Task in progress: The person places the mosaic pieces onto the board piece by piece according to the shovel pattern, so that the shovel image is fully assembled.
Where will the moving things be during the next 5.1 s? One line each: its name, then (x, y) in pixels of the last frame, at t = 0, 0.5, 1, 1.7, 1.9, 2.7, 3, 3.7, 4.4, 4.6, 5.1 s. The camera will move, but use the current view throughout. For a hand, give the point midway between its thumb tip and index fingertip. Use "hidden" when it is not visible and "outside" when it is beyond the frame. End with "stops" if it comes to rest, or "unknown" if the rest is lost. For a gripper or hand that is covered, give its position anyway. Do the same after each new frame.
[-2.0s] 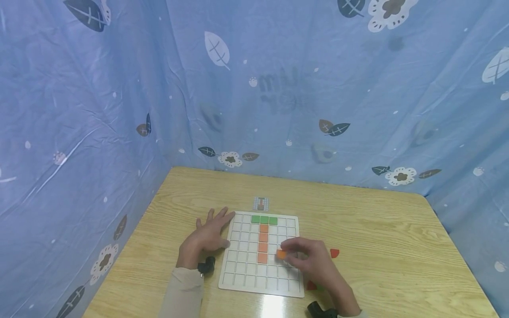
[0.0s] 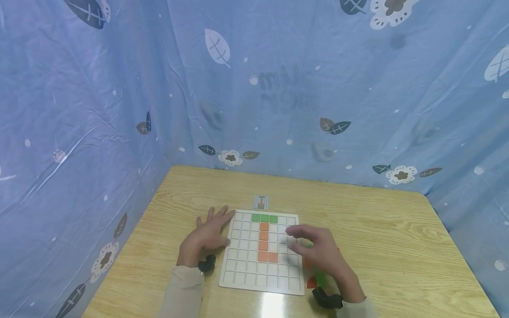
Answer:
orange square tile: (317, 259) (317, 259) (317, 259) (317, 259) (316, 260) (317, 257) (317, 256) (318, 254) (307, 242) (298, 243) (280, 244)
right hand: (289, 241) (305, 239) (318, 250) (319, 258) (320, 259) (319, 255) (319, 255) (322, 253) (311, 243) (302, 243) (285, 244)

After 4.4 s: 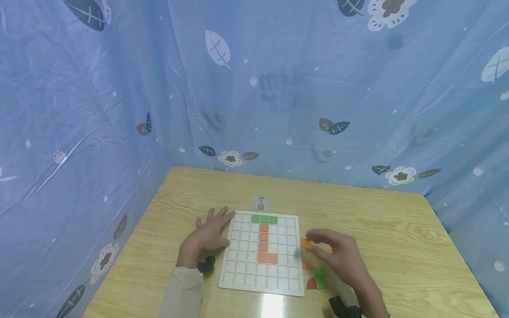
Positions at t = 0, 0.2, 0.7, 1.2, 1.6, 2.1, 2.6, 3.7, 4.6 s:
orange square tile: (306, 243) (297, 244) (280, 245) (267, 248) (258, 252) (254, 256) stops
right hand: (310, 244) (302, 243) (284, 245) (271, 248) (259, 253) (255, 256) (253, 256) (278, 246) (309, 253)

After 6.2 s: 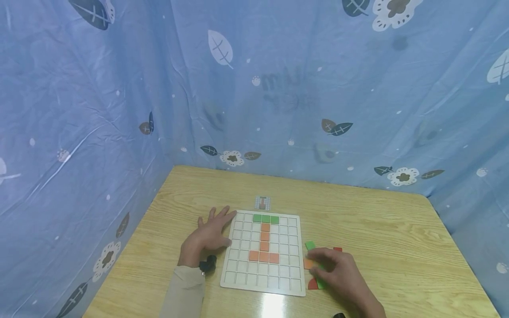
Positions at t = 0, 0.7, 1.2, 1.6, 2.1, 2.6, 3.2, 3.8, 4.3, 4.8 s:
orange square tile: (309, 263) (308, 262) (309, 255) (296, 255) (277, 259) (268, 264) (265, 268) stops
right hand: (310, 267) (311, 265) (312, 256) (300, 256) (282, 261) (271, 267) (267, 270) stops

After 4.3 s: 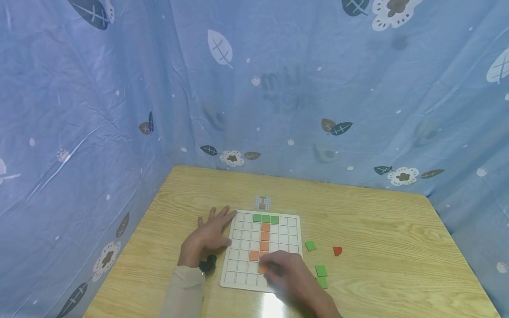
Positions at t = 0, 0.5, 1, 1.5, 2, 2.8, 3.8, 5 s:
green square tile: (311, 246) (311, 246) (311, 246) (311, 246) (311, 246) (311, 246) (310, 245) (289, 252)
right hand: (264, 271) (266, 269) (285, 246) (310, 231) (318, 235) (313, 246) (313, 246) (292, 253)

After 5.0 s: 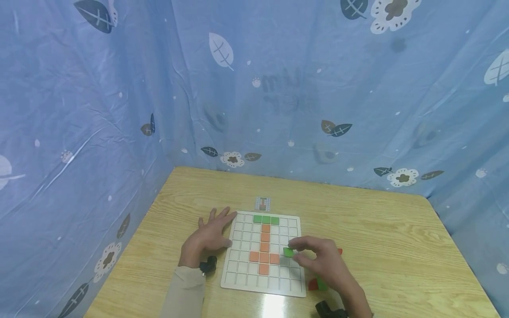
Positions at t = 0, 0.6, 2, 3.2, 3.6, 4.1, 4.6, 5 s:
green square tile: (289, 253) (267, 262) (253, 267) stops
right hand: (292, 253) (270, 264) (254, 270) (269, 261) (289, 258) (314, 262) (326, 267) (324, 269)

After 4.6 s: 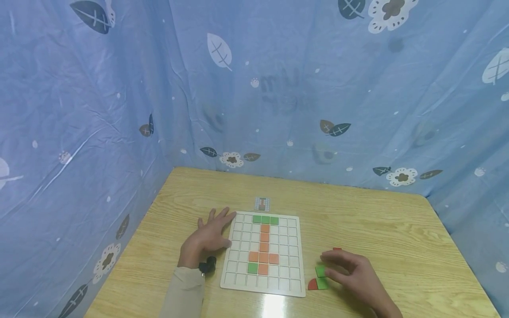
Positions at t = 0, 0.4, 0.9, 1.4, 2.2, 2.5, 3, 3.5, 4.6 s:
green square tile: (321, 271) (321, 271) (321, 271) (321, 271) (317, 266) (310, 263) (295, 258) (278, 267) (273, 269)
right hand: (325, 267) (324, 269) (324, 272) (323, 273) (320, 268) (313, 264) (298, 259) (283, 269) (275, 275)

